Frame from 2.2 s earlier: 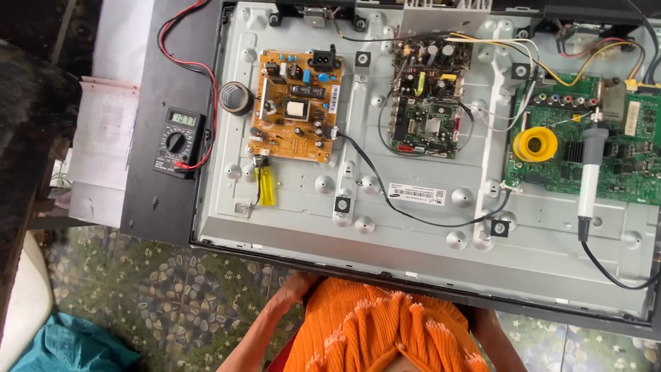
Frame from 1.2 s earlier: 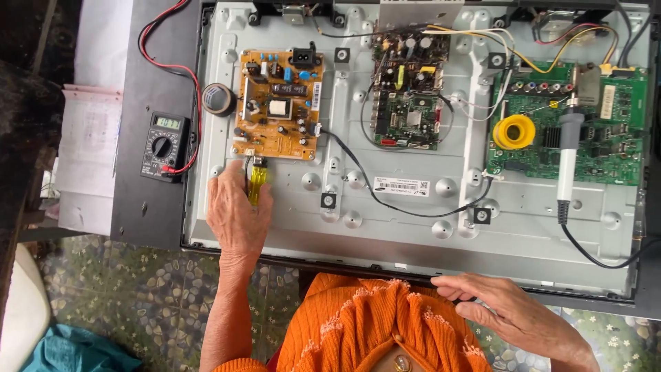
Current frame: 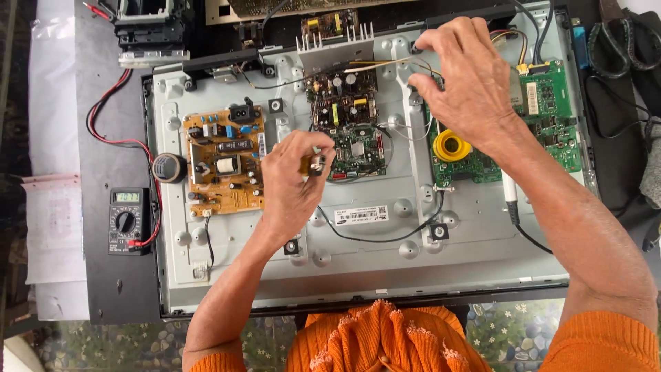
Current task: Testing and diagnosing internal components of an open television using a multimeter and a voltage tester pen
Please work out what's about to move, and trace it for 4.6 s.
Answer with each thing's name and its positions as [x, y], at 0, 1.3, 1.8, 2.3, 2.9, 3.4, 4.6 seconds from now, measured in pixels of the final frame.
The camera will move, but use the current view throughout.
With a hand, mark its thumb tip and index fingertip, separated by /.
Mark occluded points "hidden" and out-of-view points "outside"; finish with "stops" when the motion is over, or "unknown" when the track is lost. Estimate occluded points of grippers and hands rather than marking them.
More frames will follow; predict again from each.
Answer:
yellow lighter: [310, 165] [370, 140] [340, 132] [348, 138] [338, 128] [320, 124] [311, 128]
thin black wire: [383, 131] [383, 131] [383, 131] [383, 131] [377, 124] [353, 93] [340, 107]
white and yellow wires: [415, 60] [366, 53] [391, 43] [406, 59] [411, 57] stops
left hand: [324, 150]/[330, 150] [392, 136]/[388, 125] [334, 134]/[355, 106] [330, 124]/[365, 116] [353, 117]/[362, 118] [354, 116]/[350, 109] [343, 107]/[346, 105]
right hand: [415, 81]/[425, 49] [390, 69]/[355, 28] [421, 50]/[387, 17] [420, 88]/[415, 50] [394, 147]/[382, 149] [363, 90]/[364, 95] [354, 97]/[356, 100]

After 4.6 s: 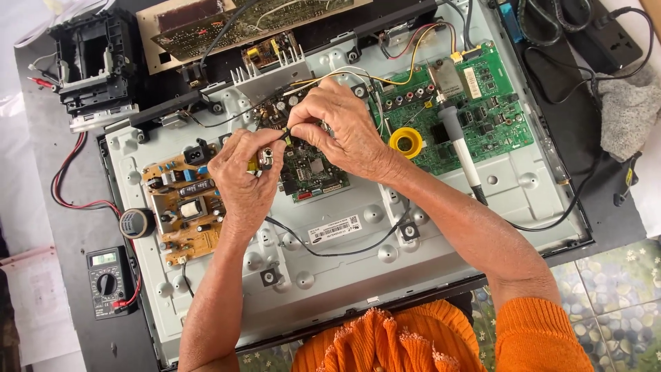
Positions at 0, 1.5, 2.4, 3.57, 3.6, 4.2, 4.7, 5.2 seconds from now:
yellow lighter: [259, 160] [263, 166] [233, 158] [262, 170] [263, 169] [257, 169] [262, 170] [283, 176]
thin black wire: [286, 132] [293, 137] [267, 130] [293, 137] [293, 136] [294, 140] [289, 142] [304, 143]
left hand: [282, 136]/[284, 134] [281, 143]/[283, 149] [255, 136]/[255, 140] [282, 146]/[280, 152] [283, 146]/[281, 152] [277, 141]/[281, 143] [285, 144]/[285, 147] [290, 147]/[288, 149]
right hand: [287, 125]/[289, 128] [290, 122]/[292, 124] [345, 63]/[339, 69] [293, 122]/[290, 119] [293, 122]/[289, 119] [289, 131]/[289, 136] [287, 140]/[283, 138] [290, 143]/[292, 143]

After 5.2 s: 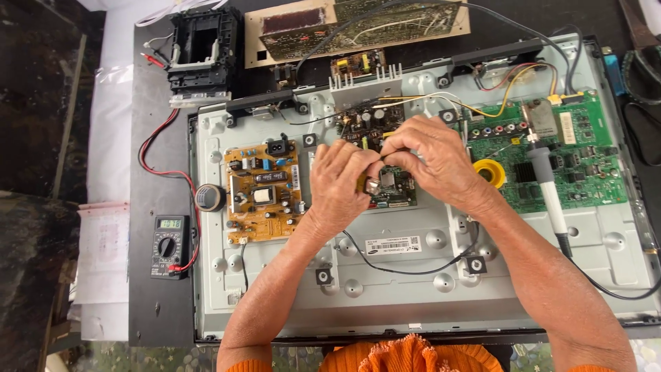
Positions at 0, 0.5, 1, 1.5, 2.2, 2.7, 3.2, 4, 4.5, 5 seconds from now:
yellow lighter: [367, 184] [365, 181] [368, 186] [381, 199] [362, 178] [346, 164] [295, 188] [250, 264] [276, 267] [274, 264]
thin black wire: [382, 157] [383, 155] [385, 156] [390, 157] [388, 156] [405, 155] stops
left hand: [380, 158]/[378, 159] [372, 157]/[374, 157] [375, 162]/[378, 160] [375, 170]/[381, 173] [388, 168]/[377, 165] [370, 174]/[368, 149] [307, 191]/[311, 186] [255, 274]/[241, 259] [280, 264]/[267, 252] [279, 256]/[259, 246]
right hand: [382, 154]/[383, 155] [381, 155]/[383, 151] [385, 152]/[389, 156] [384, 169]/[391, 174] [393, 156]/[393, 156] [593, 139]/[573, 127] outside unknown

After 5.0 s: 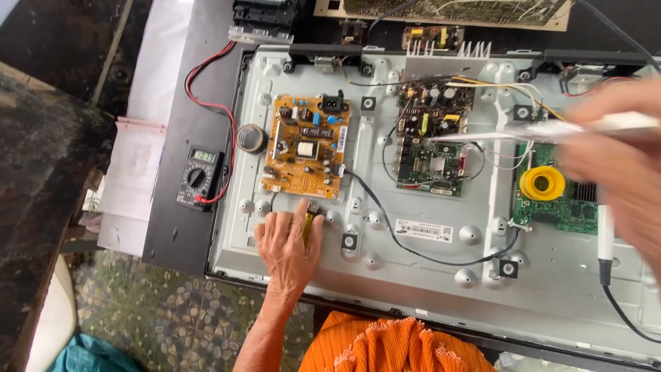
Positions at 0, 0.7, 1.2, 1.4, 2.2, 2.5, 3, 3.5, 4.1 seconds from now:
clear voltage tester pen: [553, 130] [256, 53] [260, 64] [259, 58] [247, 66] [253, 59] [245, 56] [244, 52] [248, 50]
left hand: [320, 216]/[304, 201] [264, 101]/[274, 103] [271, 97]/[274, 101] [269, 97]/[272, 101] [260, 103]/[271, 105] [260, 104]/[272, 105] [260, 85]/[263, 96] [261, 82]/[258, 97] [270, 89]/[268, 96]
right hand: [565, 139]/[570, 109] [245, 64]/[255, 53] [249, 70]/[259, 62] [248, 61]/[256, 58] [241, 71]/[246, 67] [250, 58]/[255, 56] [245, 54]/[255, 45] [237, 60]/[242, 49] [230, 57]/[225, 49]

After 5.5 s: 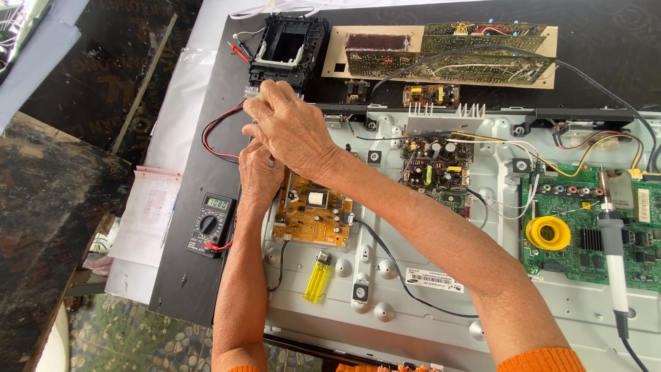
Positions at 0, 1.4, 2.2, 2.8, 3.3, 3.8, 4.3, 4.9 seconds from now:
clear voltage tester pen: [265, 116] [260, 124] hidden hidden hidden hidden [285, 137] [455, 194]
left hand: [277, 153]/[280, 156] [274, 157]/[283, 155] [278, 155]/[286, 154] [279, 157]/[285, 156] [279, 157]/[272, 170] [277, 156]/[276, 167] [280, 154]/[281, 158] [324, 200]/[329, 209]
right hand: [245, 124]/[255, 113] [257, 126]/[262, 113] [266, 137]/[257, 120] [259, 131]/[257, 126] [265, 137]/[252, 114] [275, 134]/[267, 119] [284, 129]/[288, 123] [470, 188]/[471, 180]

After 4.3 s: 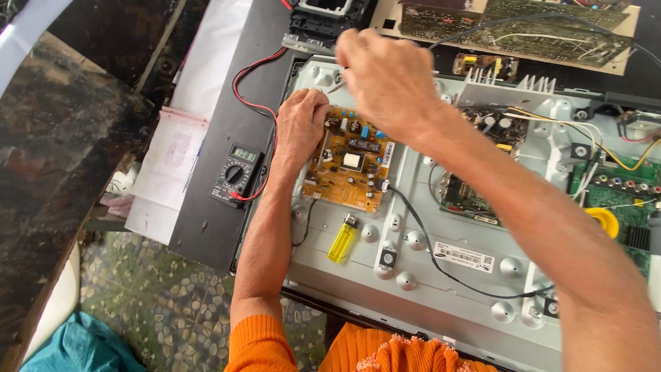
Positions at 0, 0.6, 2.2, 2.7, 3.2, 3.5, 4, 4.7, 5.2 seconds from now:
black digital multimeter: [237, 174] [237, 174] [237, 174] [229, 174] [282, 180] [339, 186] [386, 196] [365, 185] [360, 183]
clear voltage tester pen: [342, 81] [527, 160] outside outside outside outside [462, 183] [430, 158] [428, 151]
left hand: [323, 104]/[323, 109] [374, 154]/[379, 163] [238, 171]/[197, 145] [246, 184]/[207, 154] [297, 182]/[254, 159] [356, 193]/[313, 165] [399, 207]/[363, 176] [391, 199]/[341, 168] [359, 210]/[346, 198]
right hand: [341, 72]/[348, 65] [547, 155]/[552, 146] outside unknown

